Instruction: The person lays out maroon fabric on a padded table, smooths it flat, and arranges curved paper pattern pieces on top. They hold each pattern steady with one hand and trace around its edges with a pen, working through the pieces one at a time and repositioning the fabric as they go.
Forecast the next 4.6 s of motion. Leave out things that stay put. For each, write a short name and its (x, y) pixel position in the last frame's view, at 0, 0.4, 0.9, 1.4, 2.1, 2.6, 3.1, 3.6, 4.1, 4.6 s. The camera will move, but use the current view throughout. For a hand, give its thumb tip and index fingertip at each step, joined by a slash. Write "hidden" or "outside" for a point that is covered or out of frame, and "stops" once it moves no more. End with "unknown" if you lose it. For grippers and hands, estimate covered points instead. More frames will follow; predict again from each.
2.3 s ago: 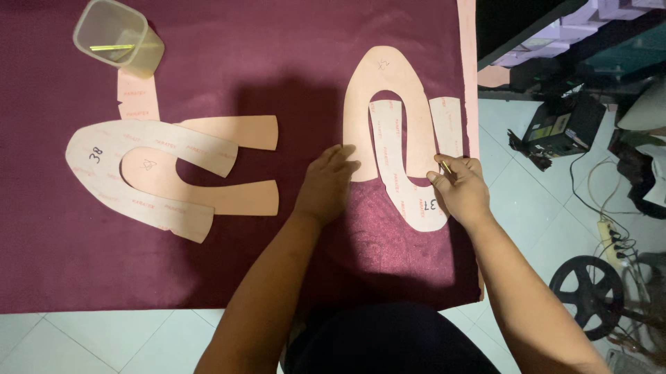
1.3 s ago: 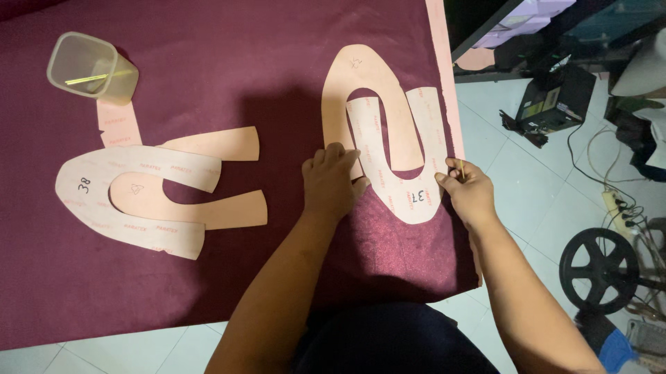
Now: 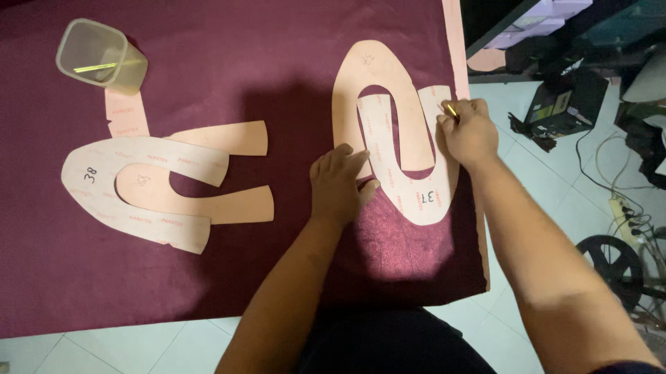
thin gold pen: (451, 110) (449, 102) (450, 100) (451, 102) (454, 100) (455, 97) (454, 97) (457, 98) (456, 99) (473, 151)
right hand: (439, 114)/(445, 102) (434, 106)/(447, 81) (434, 105)/(446, 85) (434, 109)/(445, 89) (434, 107)/(448, 87) (436, 109)/(448, 87) (433, 103)/(448, 91) (439, 105)/(452, 90) (438, 104)/(451, 89) (460, 154)/(468, 148)

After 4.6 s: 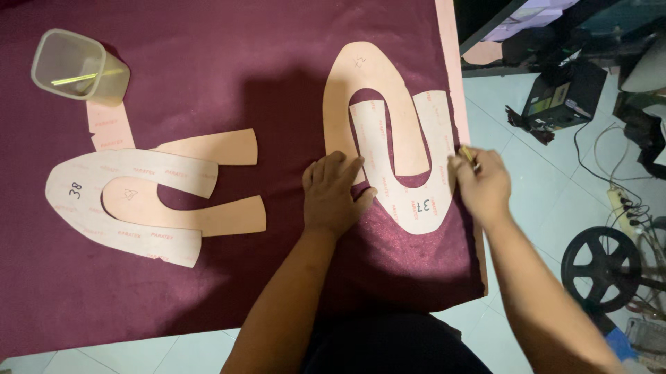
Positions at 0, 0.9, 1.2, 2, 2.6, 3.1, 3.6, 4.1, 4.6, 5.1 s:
white U-shaped paper pattern marked 37: (381, 180) (381, 178) (378, 178) (379, 175) (386, 180) (402, 181) (398, 174) (407, 174) (399, 178) (393, 174)
thin gold pen: (468, 156) (459, 170) (457, 170) (459, 170) (459, 166) (462, 167) (466, 158) (493, 75) (459, 67) (447, 65)
left hand: (372, 193)/(359, 159) (372, 194)/(358, 162) (369, 196)/(358, 161) (348, 230)/(345, 203) (413, 229)/(379, 207) (455, 234)/(427, 221) (458, 226)/(430, 221) (454, 222)/(437, 217) (454, 221)/(435, 220) (466, 202)/(435, 217)
right hand: (456, 159)/(464, 152) (442, 180)/(453, 160) (440, 188)/(453, 160) (440, 186)/(457, 158) (447, 185)/(459, 153) (456, 182)/(462, 157) (463, 178)/(458, 155) (489, 84)/(476, 82) (462, 84)/(439, 77) (456, 78)/(429, 78)

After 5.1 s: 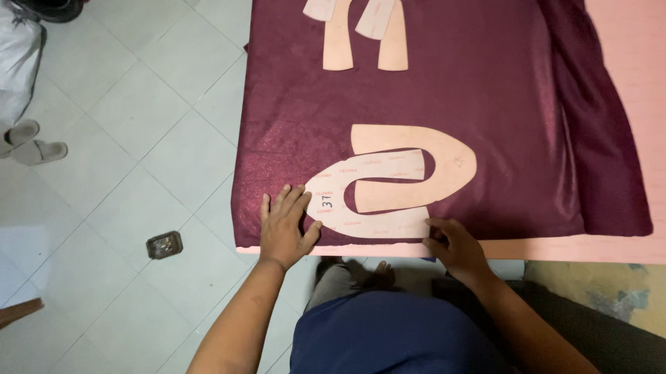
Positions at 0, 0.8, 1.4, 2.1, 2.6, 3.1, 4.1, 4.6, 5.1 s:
thin gold pen: (438, 235) (437, 232) (440, 234) (441, 238) (438, 233) (438, 233) (461, 195) stops
left hand: (317, 224)/(308, 194) (318, 223)/(308, 196) (321, 226)/(308, 198) (321, 226)/(308, 199) (319, 225)/(309, 199) (319, 224)/(308, 199) (360, 218)/(343, 186) (359, 213)/(347, 185) (351, 213)/(351, 186)
right hand: (426, 242)/(428, 221) (427, 240)/(430, 218) (427, 240)/(430, 218) (428, 240)/(431, 218) (427, 239)/(431, 217) (428, 239)/(431, 218) (438, 206)/(471, 173) stops

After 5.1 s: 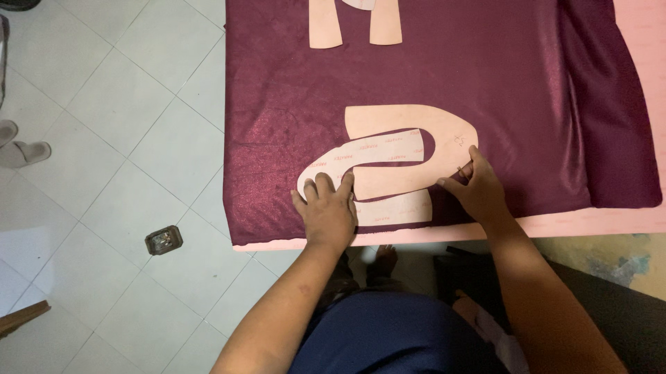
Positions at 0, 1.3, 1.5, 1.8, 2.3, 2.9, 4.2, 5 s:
white U-shaped paper pattern marked 37: (347, 155) (347, 154) (347, 154) (347, 154) (347, 154) (343, 156) (345, 163) (327, 169)
thin gold pen: (462, 172) (490, 152) (489, 152) (489, 154) (487, 154) (455, 181) (439, 206) (398, 160)
left hand: (350, 202)/(349, 172) (358, 198)/(348, 171) (357, 199)/(348, 172) (357, 199)/(348, 172) (355, 198)/(347, 171) (331, 207)/(325, 186) (320, 218)/(312, 188) (342, 211)/(334, 188)
right hand: (439, 183)/(474, 147) (465, 155)/(477, 137) (466, 155)/(476, 138) (465, 162)/(478, 140) (463, 164)/(477, 139) (443, 186)/(455, 173) (428, 219)/(428, 190) (387, 165)/(396, 181)

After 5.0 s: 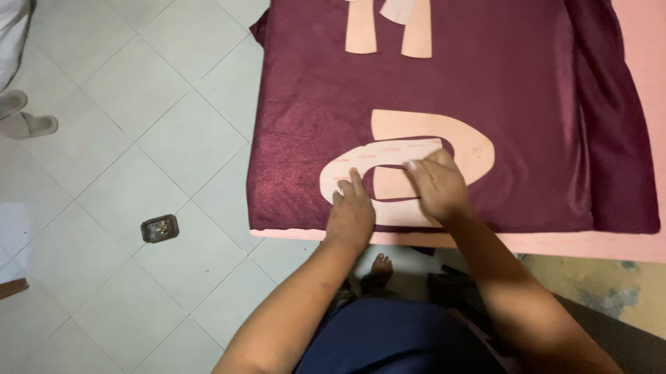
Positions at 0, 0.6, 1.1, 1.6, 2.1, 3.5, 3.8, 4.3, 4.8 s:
white U-shaped paper pattern marked 37: (364, 157) (386, 154) stops
thin gold pen: (420, 163) (325, 165) (337, 154) (338, 159) (341, 160) (373, 141) (373, 141) (395, 140) (396, 139)
left hand: (359, 208)/(353, 185) (362, 214)/(357, 200) (360, 211)/(356, 194) (360, 211)/(355, 191) (362, 210)/(359, 187) (358, 199)/(361, 167) (355, 191)/(362, 160) (359, 182)/(365, 155) (358, 181)/(367, 151)
right hand: (410, 166)/(415, 183) (324, 160)/(323, 163) (330, 163)/(333, 156) (333, 166)/(337, 160) (339, 161)/(338, 163) (374, 140)/(373, 144) (375, 142)/(372, 145) (402, 135)/(399, 139) (404, 140)/(400, 142)

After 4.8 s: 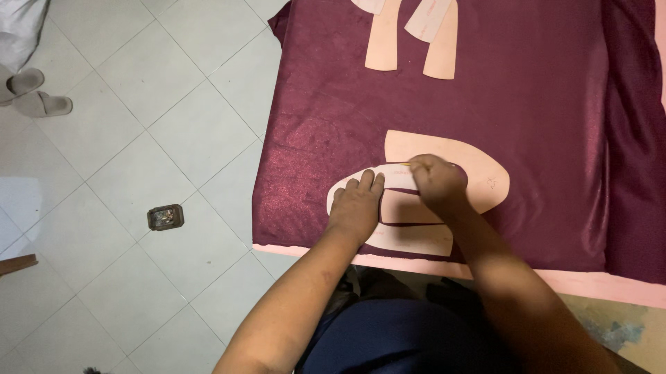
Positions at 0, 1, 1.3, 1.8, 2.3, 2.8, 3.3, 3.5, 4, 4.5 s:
thin gold pen: (409, 163) (440, 164) (434, 164) (464, 165) (460, 166) (465, 169) (465, 169) (466, 193) (467, 190) (466, 198)
left hand: (366, 204)/(378, 174) (369, 195)/(390, 168) (369, 194)/(392, 167) (377, 193)/(397, 166) (409, 194)/(405, 166) (405, 194)/(405, 166) (404, 195)/(405, 167) (402, 193)/(404, 167) (403, 195)/(405, 166) (403, 198)/(405, 167)
right hand: (418, 166)/(412, 167) (443, 159)/(439, 159) (443, 168)/(437, 171) (467, 161)/(463, 164) (464, 167)/(458, 169) (469, 172)/(462, 172) (471, 172)/(463, 171) (468, 190)/(465, 191) (470, 188)/(464, 188) (468, 196)/(463, 197)

